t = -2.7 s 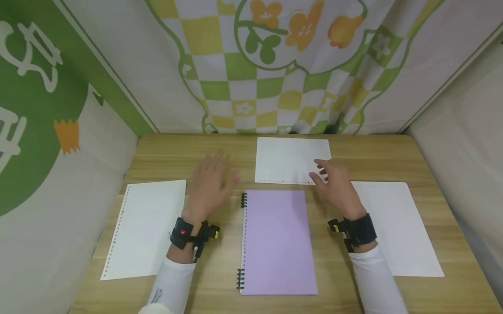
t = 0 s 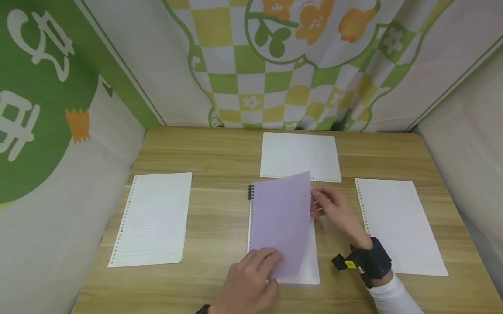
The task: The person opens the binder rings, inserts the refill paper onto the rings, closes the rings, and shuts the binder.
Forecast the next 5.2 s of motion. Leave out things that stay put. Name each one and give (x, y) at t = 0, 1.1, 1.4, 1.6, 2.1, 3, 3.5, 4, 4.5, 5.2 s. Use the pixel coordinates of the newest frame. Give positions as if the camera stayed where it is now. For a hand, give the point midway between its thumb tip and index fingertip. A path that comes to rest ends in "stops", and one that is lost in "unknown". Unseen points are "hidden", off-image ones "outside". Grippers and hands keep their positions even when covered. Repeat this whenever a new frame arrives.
purple ring binder: (283, 230) (258, 229) (260, 229) stops
left hand: (268, 264) (191, 237) (188, 242) (189, 245) (190, 248) (253, 188) stops
right hand: (301, 195) (291, 217) (294, 217) (294, 217) (295, 218) (266, 189) (259, 185) stops

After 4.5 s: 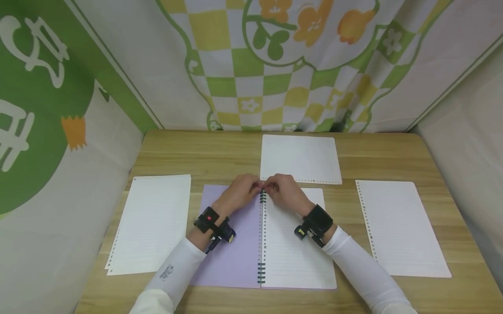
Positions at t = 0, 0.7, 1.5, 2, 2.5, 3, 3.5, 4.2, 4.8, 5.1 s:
left hand: (255, 188) (254, 188) (253, 199) (254, 202) (254, 203) (255, 202) (253, 202) (252, 202) (254, 248) (255, 258)
right hand: (257, 187) (257, 187) (258, 194) (258, 202) (257, 201) (260, 200) (261, 202) (262, 201) (260, 246) (259, 257)

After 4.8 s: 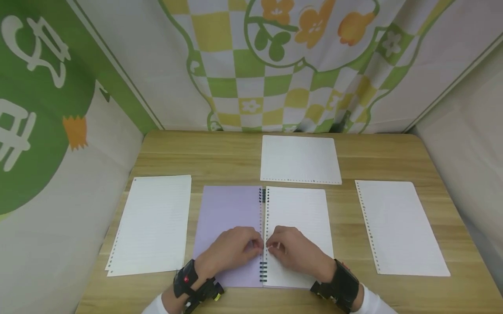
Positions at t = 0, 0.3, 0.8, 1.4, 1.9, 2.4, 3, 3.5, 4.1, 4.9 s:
left hand: (255, 248) (256, 258) (256, 260) (254, 260) (253, 270) (253, 279) (255, 281) (253, 279) stops
right hand: (261, 246) (260, 257) (260, 260) (259, 260) (259, 271) (259, 277) (260, 278) (262, 279) (261, 278) (266, 269)

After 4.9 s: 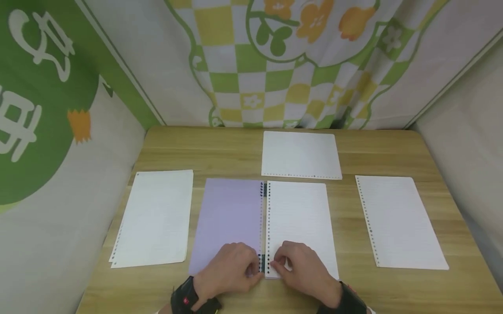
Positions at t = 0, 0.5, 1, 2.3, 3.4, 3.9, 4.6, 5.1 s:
white punched refill sheet: (400, 221) (400, 221) (400, 221) (398, 222) (400, 221) (378, 230) (336, 225) (308, 228)
left hand: (251, 272) (277, 236) (313, 222) (355, 248) (349, 206) (336, 205) (293, 215) (268, 221)
right hand: (267, 262) (311, 225) (368, 210) (414, 218) (407, 221) (390, 225) (348, 211) (321, 212)

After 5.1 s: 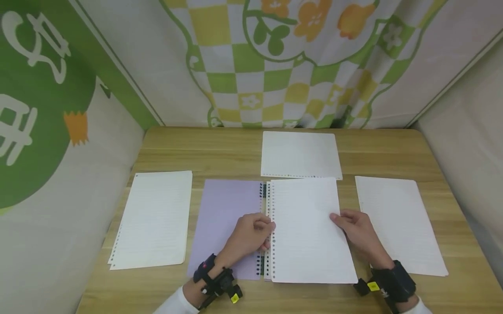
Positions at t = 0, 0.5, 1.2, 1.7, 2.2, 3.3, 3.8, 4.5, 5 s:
left hand: (267, 222) (266, 204) (267, 212) (270, 249) (271, 250) (263, 263) (267, 261) (330, 235) (357, 247)
right hand: (321, 213) (314, 215) (314, 217) (313, 216) (313, 217) (317, 221) (335, 211) (403, 216) (406, 219)

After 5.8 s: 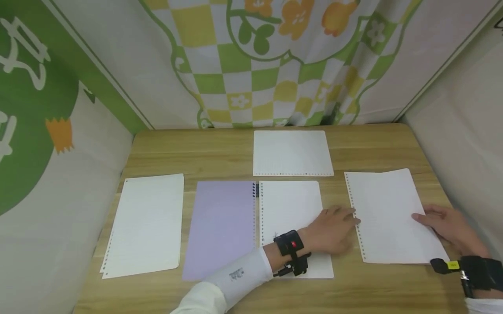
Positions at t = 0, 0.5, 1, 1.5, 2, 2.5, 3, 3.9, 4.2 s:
white punched refill sheet: (388, 216) (389, 212) (361, 214) (337, 220) (312, 224) (299, 227) (295, 227) stops
left hand: (347, 229) (339, 201) (320, 202) (295, 208) (272, 210) (254, 204) (258, 205) (258, 208) (261, 226)
right hand: (407, 210) (400, 210) (375, 211) (351, 203) (325, 206) (311, 208) stops

